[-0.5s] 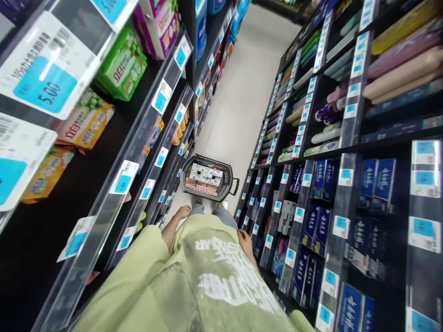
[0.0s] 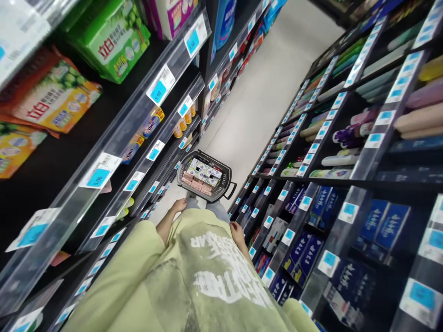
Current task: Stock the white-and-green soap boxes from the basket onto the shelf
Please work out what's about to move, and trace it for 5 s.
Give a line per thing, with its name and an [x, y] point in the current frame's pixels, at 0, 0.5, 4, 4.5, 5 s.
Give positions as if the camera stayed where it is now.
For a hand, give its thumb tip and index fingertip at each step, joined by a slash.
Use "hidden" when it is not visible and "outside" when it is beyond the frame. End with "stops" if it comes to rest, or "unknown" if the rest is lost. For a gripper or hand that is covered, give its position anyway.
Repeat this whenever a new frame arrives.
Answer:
white-and-blue soap box: hidden hidden [220, 205] [236, 210] [255, 201]
left hand: [189, 204]/[188, 204] [229, 197]/[227, 197] [211, 208]/[210, 198] [232, 218]/[225, 200] [259, 215]/[248, 194]
right hand: [229, 224]/[230, 224] [239, 207]/[237, 205] [227, 207]/[226, 188] [242, 211]/[240, 190] [259, 208]/[262, 191]

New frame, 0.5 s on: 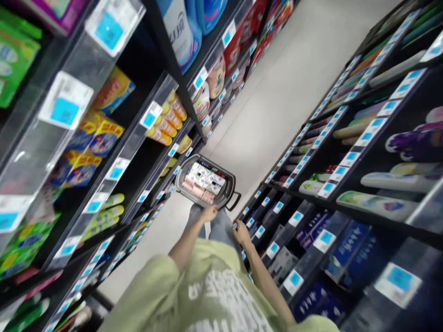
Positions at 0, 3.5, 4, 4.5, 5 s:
white-and-blue soap box: hidden [181, 239] [200, 249] [224, 244] [231, 241]
left hand: [222, 210]/[222, 208] [163, 247]/[168, 230] [180, 269]/[182, 239] [225, 266]/[215, 234] [224, 248]/[228, 229]
right hand: [234, 223]/[232, 219] [191, 242]/[193, 217] [213, 248]/[212, 221] [229, 253]/[238, 228] [226, 251]/[232, 236]

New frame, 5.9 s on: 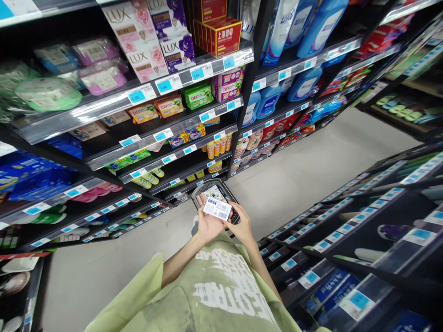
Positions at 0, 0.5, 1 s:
left hand: [207, 203]/[224, 202] [207, 204]/[222, 200] [228, 218]/[218, 200]

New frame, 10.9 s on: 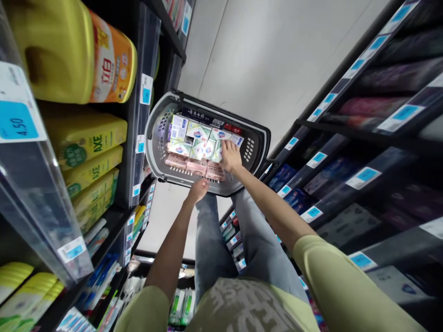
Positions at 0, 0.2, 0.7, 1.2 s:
white-and-green soap box: [220, 152] [229, 168] [211, 170] [207, 180]
left hand: [206, 184]/[210, 182] [209, 178]/[213, 174] [219, 178]/[209, 166] [209, 188]/[202, 175]
right hand: [223, 161]/[222, 140] [230, 177]/[229, 157] [212, 186]/[211, 164] [220, 168]/[220, 154]

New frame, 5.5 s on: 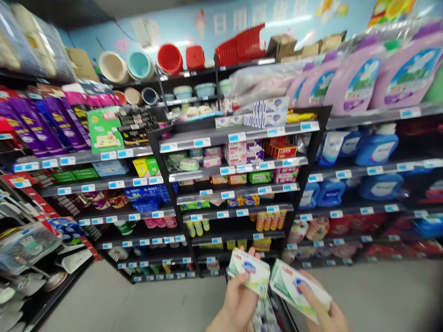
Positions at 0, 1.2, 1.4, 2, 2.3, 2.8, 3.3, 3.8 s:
white-and-green soap box: [249, 272] [250, 265] [251, 265] [251, 267] [277, 293] [289, 300] [287, 299] [246, 275]
white-and-green soap box: [299, 290] [293, 290] [295, 290] [295, 292] [295, 281] [297, 281] stops
left hand: [247, 277]/[244, 246] [254, 267]/[243, 242] [260, 276]/[243, 243] [267, 293]/[256, 263] [273, 305]/[266, 263] [277, 308]/[280, 276] [276, 307]/[280, 278] [270, 296]/[252, 260]
right hand: [298, 281]/[299, 273] [292, 281]/[295, 273] [293, 280]/[296, 273] [294, 281]/[297, 274] [285, 282]/[287, 274] [289, 284]/[282, 274] [288, 284]/[283, 274] [320, 277]/[305, 270]

